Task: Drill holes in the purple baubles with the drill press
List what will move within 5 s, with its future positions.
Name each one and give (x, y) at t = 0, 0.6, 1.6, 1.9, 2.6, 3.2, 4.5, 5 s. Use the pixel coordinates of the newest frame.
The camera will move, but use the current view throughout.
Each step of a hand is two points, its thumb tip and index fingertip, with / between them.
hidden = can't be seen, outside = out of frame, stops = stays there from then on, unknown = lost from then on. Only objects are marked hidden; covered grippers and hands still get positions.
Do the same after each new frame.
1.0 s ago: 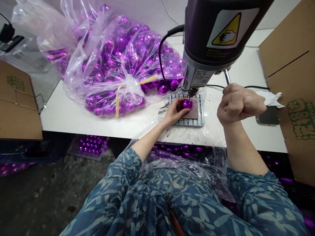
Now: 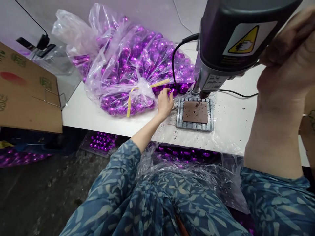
shiny purple bauble: (169, 94) (181, 111) (192, 106) (196, 109) (196, 109) (196, 109) hidden hidden
drill press lever with red knob: (278, 49) (280, 52) (282, 54) (281, 56) (280, 60) (271, 87) hidden (279, 52)
left hand: (174, 95)/(173, 95) (181, 115)/(178, 105) (194, 111)/(190, 100) (197, 116)/(195, 104) (199, 114)/(195, 105) (199, 114)/(195, 105) (181, 138)/(181, 134) (173, 96)/(171, 87)
right hand: outside/(295, 43) outside/(306, 34) outside/(300, 34) unknown

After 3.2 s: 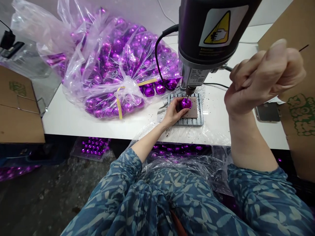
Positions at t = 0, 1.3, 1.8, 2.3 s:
shiny purple bauble: (160, 87) (160, 87) (157, 86) (173, 100)
drill press lever with red knob: (251, 77) hidden (257, 39) (258, 38)
left hand: (189, 109)/(185, 100) (173, 134)/(173, 130) (162, 92)/(159, 83) (169, 95)/(173, 99)

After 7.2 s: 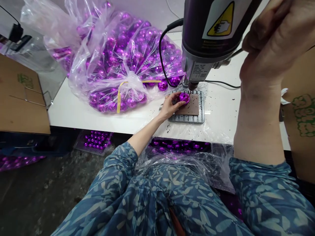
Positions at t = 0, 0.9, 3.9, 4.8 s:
drill press lever with red knob: (260, 42) (260, 54) hidden hidden
left hand: (185, 102)/(182, 94) (189, 107)/(187, 96) (172, 128)/(169, 134) (185, 148)/(190, 155)

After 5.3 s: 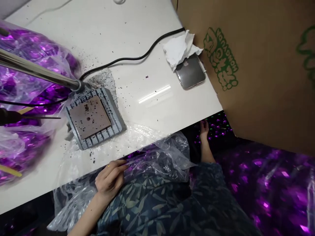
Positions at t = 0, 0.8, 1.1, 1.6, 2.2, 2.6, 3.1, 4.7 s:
shiny purple bauble: hidden (76, 175) (101, 172) hidden hidden hidden hidden hidden
shiny purple bauble: (42, 104) (42, 104) (42, 104) (42, 104) (30, 112) (55, 116) (83, 102) (84, 108)
left hand: (119, 166)/(127, 171) (29, 194)/(93, 154) (92, 181)/(105, 158) (42, 130)/(50, 122) (15, 108)/(22, 99) (46, 116)/(55, 109) (89, 108)/(80, 95) (92, 115)/(85, 102)

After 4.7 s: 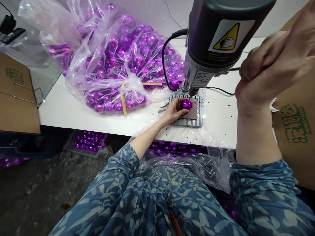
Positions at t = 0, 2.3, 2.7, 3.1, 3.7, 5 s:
shiny purple bauble: (174, 85) (176, 83) (160, 94) (175, 104) (186, 104) (188, 104)
drill press lever with red knob: (258, 66) (261, 59) (261, 58) (261, 60) (263, 60) (251, 84)
left hand: (190, 110)/(186, 101) (179, 86)/(179, 80) (156, 90)/(159, 87) (176, 106)/(173, 99) (188, 110)/(184, 100) (192, 110)/(186, 101)
right hand: (313, 17)/outside outside/(278, 56) outside/(277, 57) outside/(283, 49) outside/(283, 50) (294, 59)/(255, 89)

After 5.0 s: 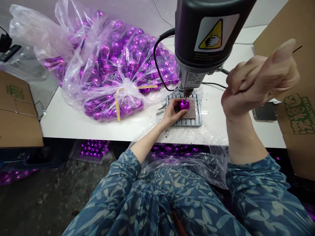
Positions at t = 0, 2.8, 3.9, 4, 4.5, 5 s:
shiny purple bauble: hidden (162, 103) (185, 105) stops
drill press lever with red knob: (246, 80) (248, 62) (254, 64) (254, 64) (252, 64) (251, 68)
left hand: (190, 110)/(183, 101) (159, 100)/(163, 97) (186, 111)/(185, 99) (187, 112)/(185, 98) (187, 112)/(187, 98) (188, 110)/(184, 100)
right hand: (287, 51)/(251, 84) (297, 1)/(267, 60) outside/(272, 58) outside/(272, 58) (312, 9)/(252, 53) (303, 20)/(254, 66)

